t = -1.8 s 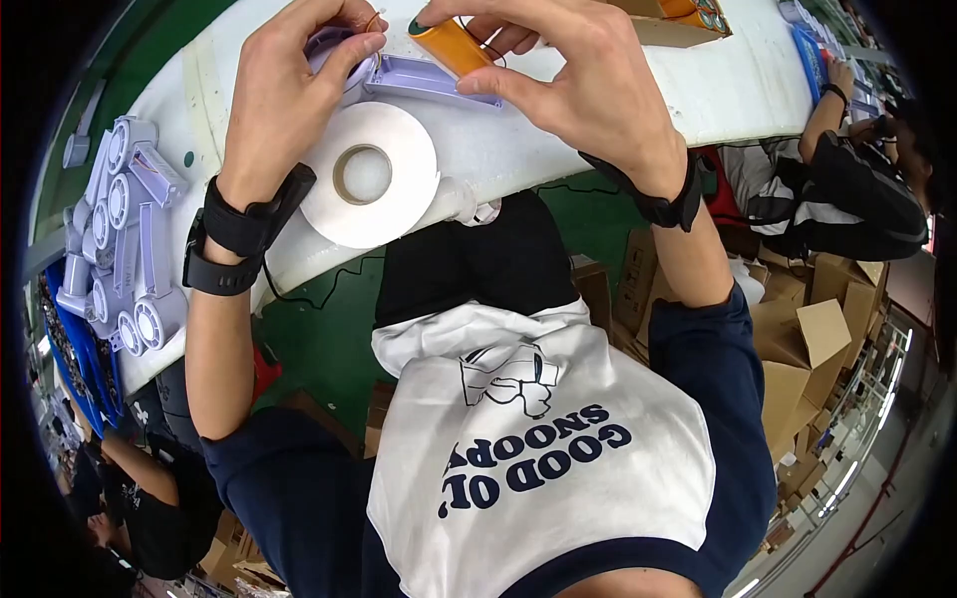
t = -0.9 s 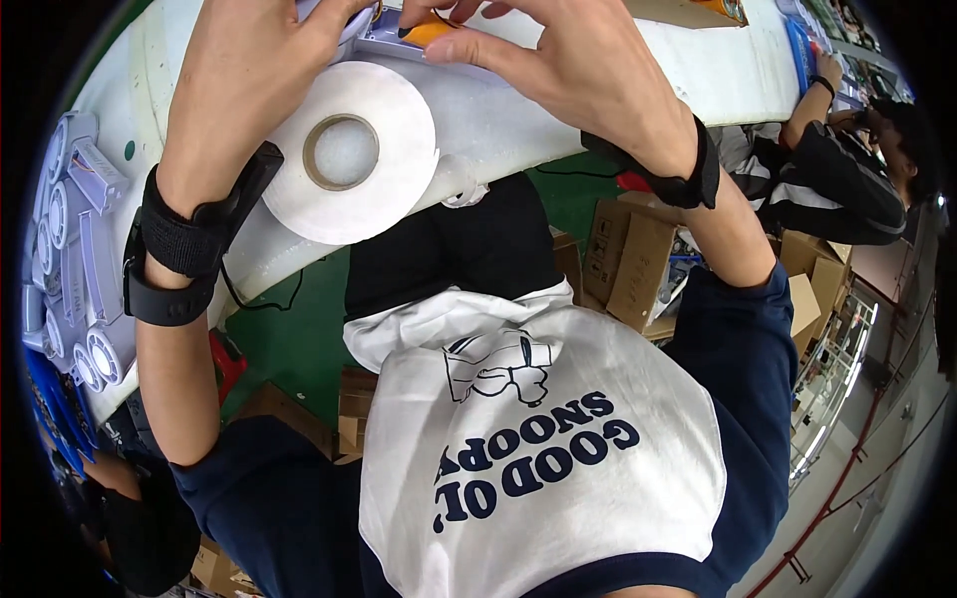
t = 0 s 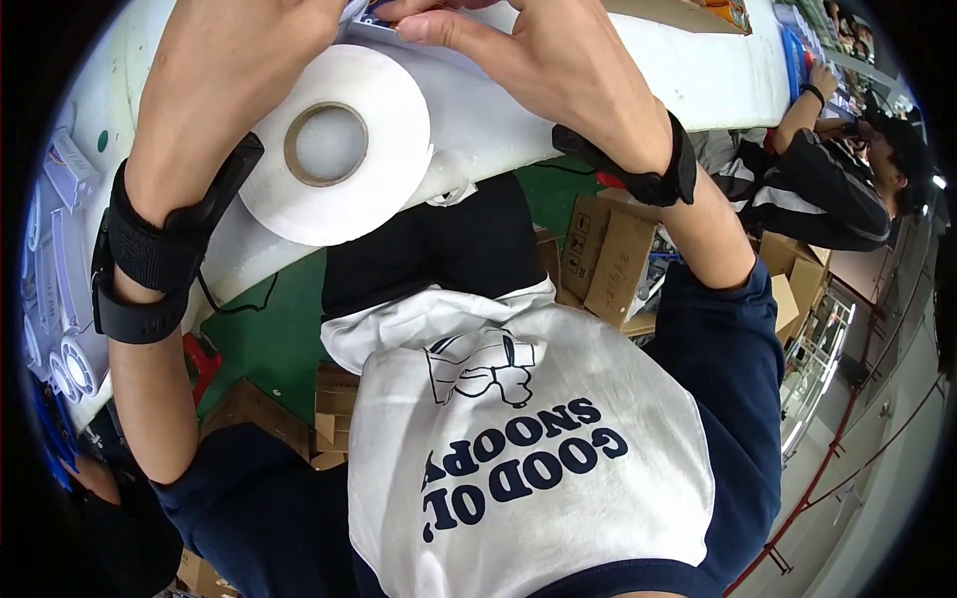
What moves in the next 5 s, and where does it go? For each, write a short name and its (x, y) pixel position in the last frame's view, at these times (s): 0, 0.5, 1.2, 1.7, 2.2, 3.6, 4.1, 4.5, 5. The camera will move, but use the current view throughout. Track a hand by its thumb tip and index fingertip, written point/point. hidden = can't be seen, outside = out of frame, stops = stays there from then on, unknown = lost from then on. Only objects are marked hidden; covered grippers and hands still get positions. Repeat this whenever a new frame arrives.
white double-sided tape roll: (332, 145) (332, 145) (332, 145) (332, 145) (332, 145) (307, 42) (221, 22) (172, 24) (335, 45)
orange battery with wires: hidden hidden outside outside outside (540, 197) (564, 252) (573, 275) (728, 231)
right hand: (424, 17)/outside (467, 5)/outside (731, 16)/outside outside outside (547, 167)/(515, 115) (555, 243)/(531, 187) (574, 258)/(553, 207) (686, 250)/(802, 128)

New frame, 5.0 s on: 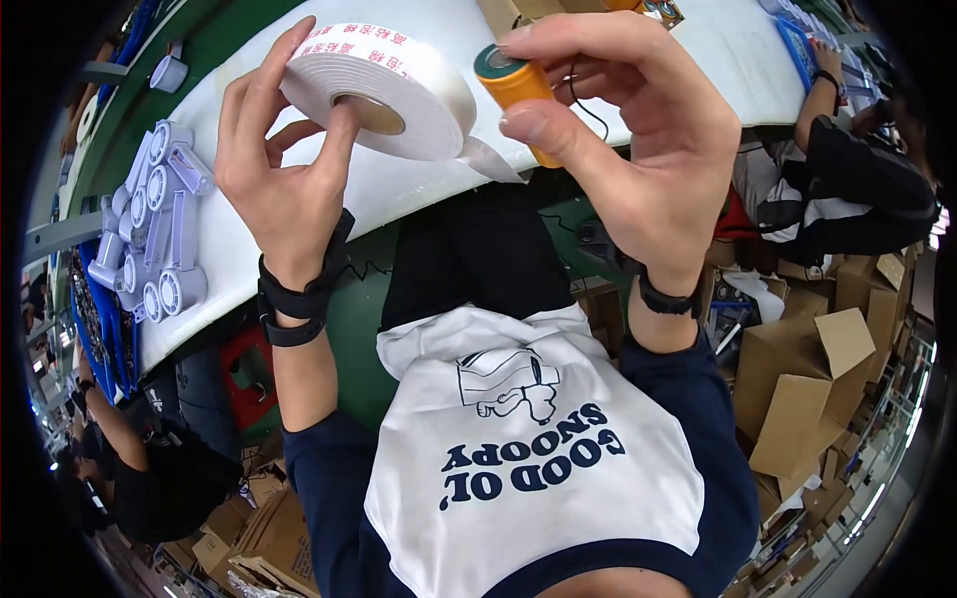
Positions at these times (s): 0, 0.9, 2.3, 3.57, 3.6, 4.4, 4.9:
white double-sided tape roll: (377, 96) (399, 100) (383, 101) hidden hidden hidden hidden
orange battery with wires: (522, 102) (503, 95) (539, 102) (600, 139) (592, 150) (589, 85) (530, 49)
lavender handheld fan housing: hidden hidden hidden (295, 67) (282, 72) (479, 75) (416, 93)
left hand: (352, 94)/(311, 23) (365, 105)/(334, 35) (361, 104)/(317, 38) (383, 67)/(382, 64) (374, 76)/(377, 70) (456, 77)/(444, 77) (410, 71)/(404, 70)
right hand: (546, 145)/(577, 26) (481, 131)/(517, 37) (504, 122)/(545, 61) (643, 153)/(622, 81) (625, 164)/(607, 87) (612, 76)/(642, 24) (556, 73)/(559, 28)

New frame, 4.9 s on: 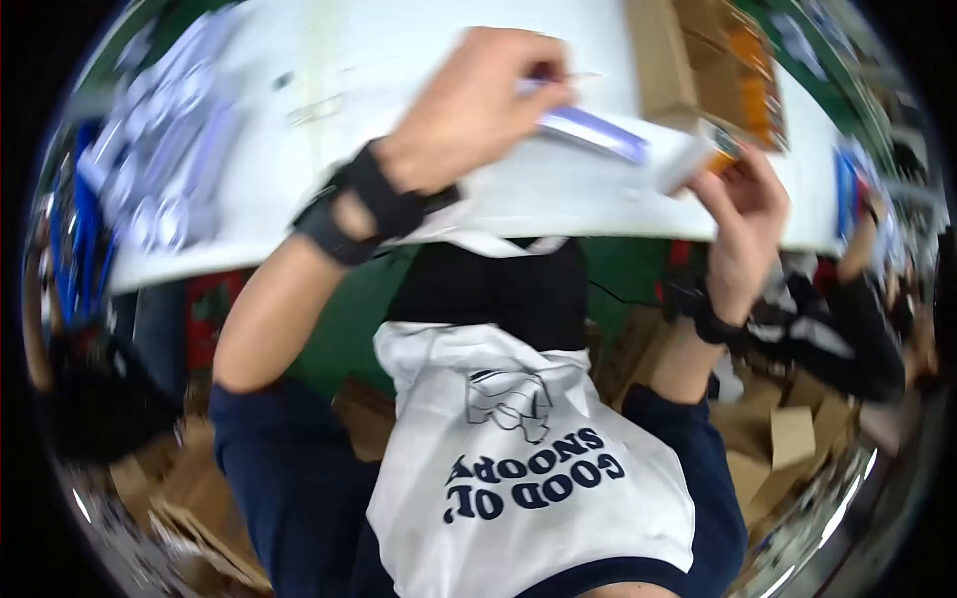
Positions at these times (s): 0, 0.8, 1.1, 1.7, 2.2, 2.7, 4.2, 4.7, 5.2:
orange battery with wires: (703, 155) (633, 122) (624, 129) (609, 131) (602, 140) (597, 141) hidden hidden hidden
lavender handheld fan housing: (561, 117) (561, 118) (565, 121) (564, 119) (556, 114) (515, 118) outside stops
lavender handheld fan housing: hidden hidden hidden hidden hidden hidden outside (319, 8) (319, 8)
left hand: (568, 93)/(558, 86) (588, 91)/(576, 85) (600, 87)/(584, 90) (601, 93)/(589, 91) (567, 99)/(556, 89) (523, 124)/(556, 88) (323, 11)/outside outside outside
right hand: (693, 173)/(713, 132) (631, 134)/(654, 103) (628, 143)/(647, 114) (610, 134)/(626, 118) (597, 137)/(614, 132) (791, 173)/(789, 165) (787, 253)/(789, 243) (762, 227)/(761, 213) (746, 210)/(732, 203)

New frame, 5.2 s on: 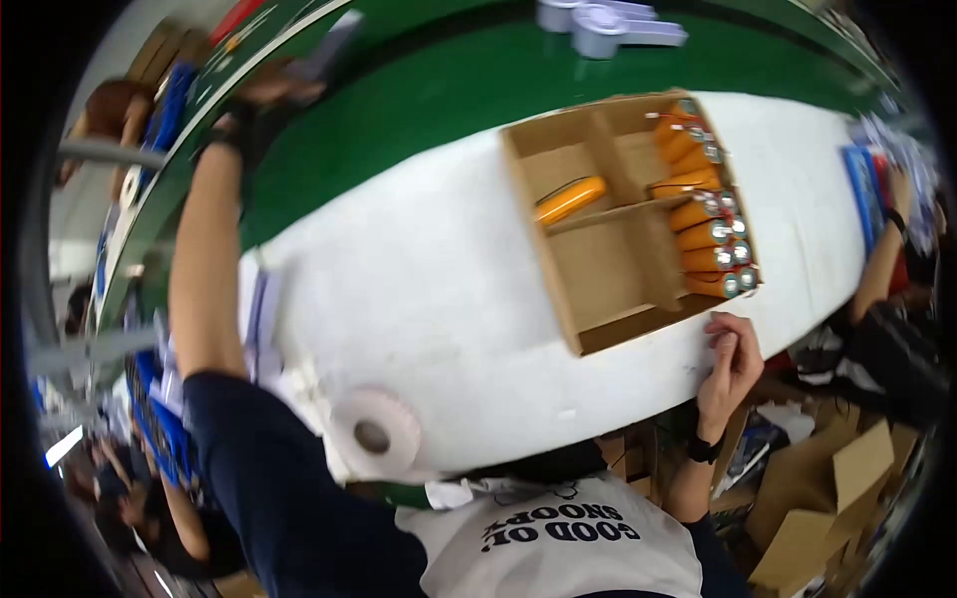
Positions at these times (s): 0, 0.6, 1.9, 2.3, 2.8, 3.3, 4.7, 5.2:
white double-sided tape roll: (374, 434) (374, 434) (374, 434) (374, 434) (374, 434) (374, 434) (388, 414) (393, 452)
lavender handheld fan housing: (311, 66) (288, 326) hidden hidden (289, 347) stops
lavender handheld fan housing: (618, 33) hidden (400, 294) (437, 402) (424, 403) stops
lavender handheld fan housing: (571, 13) hidden (375, 239) (373, 358) (352, 355) stops
orange battery with wires: hidden hidden hidden (674, 123) hidden hidden (510, 483) (514, 502)
left hand: (298, 93)/(293, 53) (314, 342)/(271, 282) (355, 283)/(329, 211) (384, 349)/(347, 293) (301, 448)/(312, 440) (442, 512)/(434, 507) (367, 402)/(393, 383) (380, 441)/(351, 420)
right hand: (729, 327)/(715, 318) (714, 307)/(711, 298) (759, 299)/(765, 276) (671, 111)/(682, 92) (727, 39)/(736, 48) unknown

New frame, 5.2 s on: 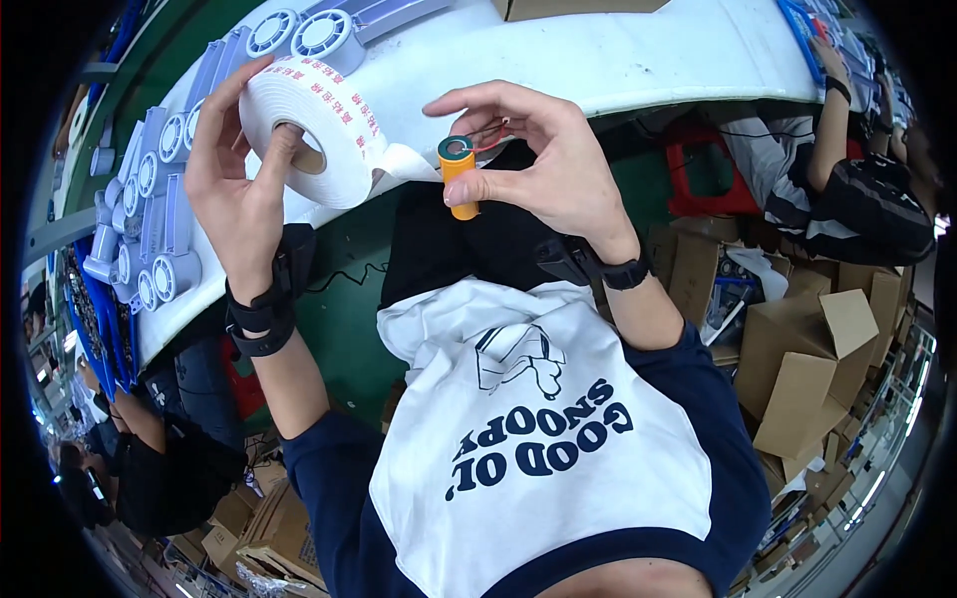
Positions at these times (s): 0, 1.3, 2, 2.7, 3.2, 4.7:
white double-sided tape roll: (308, 135) (353, 90) (419, 101) (399, 91) (406, 201) (286, 164)
lavender handheld fan housing: (350, 30) (350, 30) (350, 30) (350, 30) (350, 30) (408, 58)
orange battery with wires: (459, 178) (557, 148) (534, 118) (530, 79) (611, 6) (513, 16)
left hand: (295, 122)/(270, 64) (334, 86)/(265, 38) (399, 97)/(348, 34) (388, 96)/(315, 49) (360, 188)/(322, 129) (423, 80)/(415, 70)
right hand: (442, 202)/(439, 136) (544, 175)/(562, 82) (499, 124)/(529, 66) (513, 99)/(536, 41) (584, 40)/outside (523, 20)/outside

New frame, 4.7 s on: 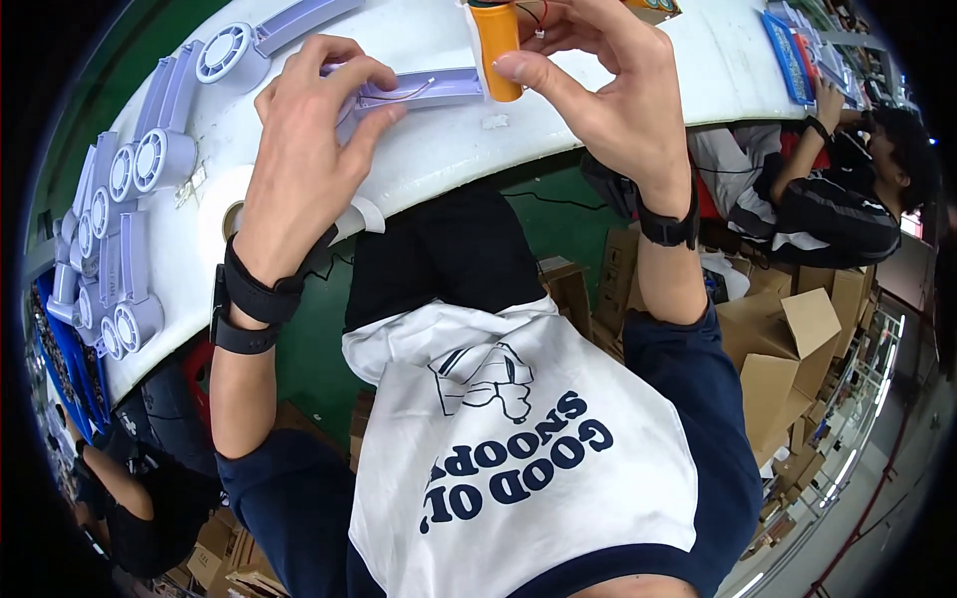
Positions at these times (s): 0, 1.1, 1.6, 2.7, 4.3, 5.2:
lavender handheld fan housing: (374, 93) (369, 106) (363, 119) (372, 111) outside hidden
orange battery with wires: (498, 49) (425, 69) (431, 88) (431, 93) hidden hidden
orange battery with wires: hidden hidden hidden hidden outside (359, 187)
left hand: (389, 110)/(380, 97) (353, 75)/(355, 62) (363, 77)/(365, 62) (368, 76)/(365, 64) unknown
right hand: (510, 55)/outside (450, 69)/(403, 27) (442, 88)/(412, 75) (411, 75)/(416, 50) outside (358, 185)/(337, 136)

